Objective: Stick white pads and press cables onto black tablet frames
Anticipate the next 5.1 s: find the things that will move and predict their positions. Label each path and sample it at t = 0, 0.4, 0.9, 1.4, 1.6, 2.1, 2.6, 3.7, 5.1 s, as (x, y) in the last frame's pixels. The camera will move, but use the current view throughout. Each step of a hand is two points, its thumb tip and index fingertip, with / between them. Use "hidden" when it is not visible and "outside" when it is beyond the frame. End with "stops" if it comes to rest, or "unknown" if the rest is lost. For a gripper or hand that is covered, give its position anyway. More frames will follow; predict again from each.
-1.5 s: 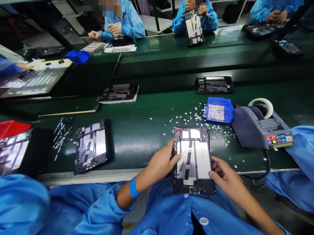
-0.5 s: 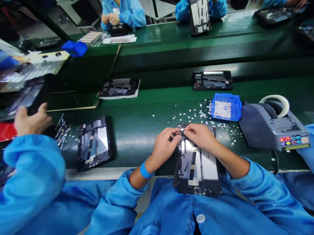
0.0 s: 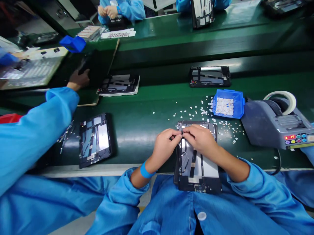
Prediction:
left hand: (180, 135)/(182, 136) (181, 134)/(181, 134) (181, 133)/(178, 132) (181, 135)/(180, 135) (182, 133)/(179, 134) (182, 134)/(180, 134) (182, 134)/(180, 135) (177, 133)/(182, 128) (172, 131)/(179, 126)
right hand: (185, 133)/(182, 134) (197, 125)/(196, 129) (188, 131)/(188, 134) (189, 131)/(187, 135) (212, 120)/(211, 122) (189, 133)/(188, 136) (205, 124)/(205, 126) (189, 126)/(190, 131) (309, 153)/(307, 155)

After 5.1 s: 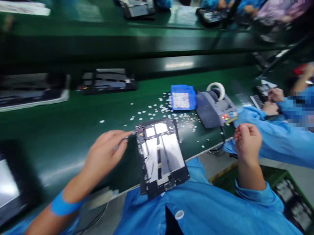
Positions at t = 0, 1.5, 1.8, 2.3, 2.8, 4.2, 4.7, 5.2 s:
black tablet frame with silver panel: (161, 157) (161, 157) (161, 157) (161, 157) (161, 157) (161, 157) (107, 159) outside
black tablet frame with silver panel: (109, 80) (109, 80) (109, 80) (109, 80) (109, 80) (109, 80) (109, 80) (94, 82)
left hand: (128, 139)/(137, 132) (140, 142)/(141, 143) (140, 143)/(142, 142) (142, 131)/(143, 134) (143, 129)/(144, 132) (129, 142)/(127, 132) (78, 170)/(78, 158) outside
right hand: (237, 126)/(237, 128) (155, 130)/(147, 128) (156, 130)/(149, 128) (157, 130)/(151, 129) (157, 130)/(151, 129) (182, 128)/(175, 123) (153, 164)/(141, 141) (115, 82)/(117, 80)

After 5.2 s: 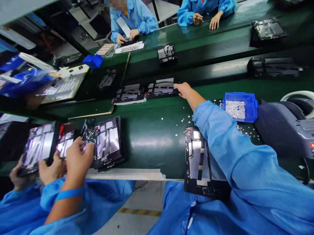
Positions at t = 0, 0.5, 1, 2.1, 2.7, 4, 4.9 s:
black tablet frame with silver panel: (162, 88) (193, 121) (208, 164) stops
left hand: (99, 140)/(91, 140) (176, 130)/(176, 123) (190, 165)/(192, 145) (185, 135)/(187, 133) (189, 133)/(189, 133) (187, 136)/(190, 135) (189, 138)/(192, 138)
right hand: (174, 87)/(176, 86) (206, 171)/(198, 152) (232, 183)/(227, 163) (197, 130)/(192, 128) (200, 129)/(194, 128) (194, 136)/(192, 136) (203, 132)/(202, 135)

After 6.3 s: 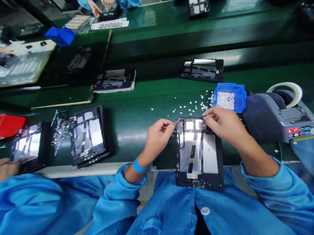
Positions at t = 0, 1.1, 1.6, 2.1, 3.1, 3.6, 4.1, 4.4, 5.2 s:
left hand: (172, 125)/(175, 126) (171, 126)/(182, 124) (171, 128)/(180, 121) (174, 129)/(181, 123) (181, 125)/(180, 127) (179, 130)/(181, 131) (182, 120)/(183, 123) (184, 119)/(184, 123) (180, 118)/(183, 120)
right hand: (211, 117)/(207, 117) (193, 120)/(187, 120) (200, 129)/(187, 126) outside (201, 127)/(194, 126) (194, 124)/(187, 120) stops

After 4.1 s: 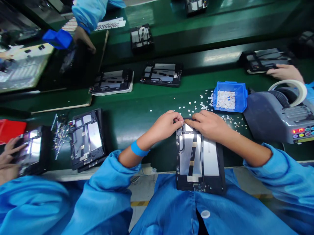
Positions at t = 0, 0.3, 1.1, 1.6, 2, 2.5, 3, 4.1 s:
left hand: (181, 122)/(182, 125) (182, 121)/(182, 124) (179, 120)/(181, 122) (181, 122)/(182, 124) (182, 121)/(183, 124) (181, 121)/(182, 124) (180, 122)/(182, 123) (182, 122)/(180, 118)

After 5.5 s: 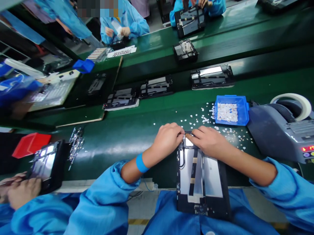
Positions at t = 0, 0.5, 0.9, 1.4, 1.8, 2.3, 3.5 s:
left hand: (181, 134)/(183, 136) (181, 133)/(182, 136) (180, 136)/(182, 138) (180, 135)/(183, 137) (180, 134)/(184, 134) (179, 146)/(182, 137) (180, 145)/(184, 137)
right hand: (196, 140)/(188, 136) (195, 138)/(189, 137) (194, 138)/(188, 136) (194, 138)/(188, 135) (193, 134)/(188, 133) (188, 132)/(187, 136) (195, 132)/(196, 134)

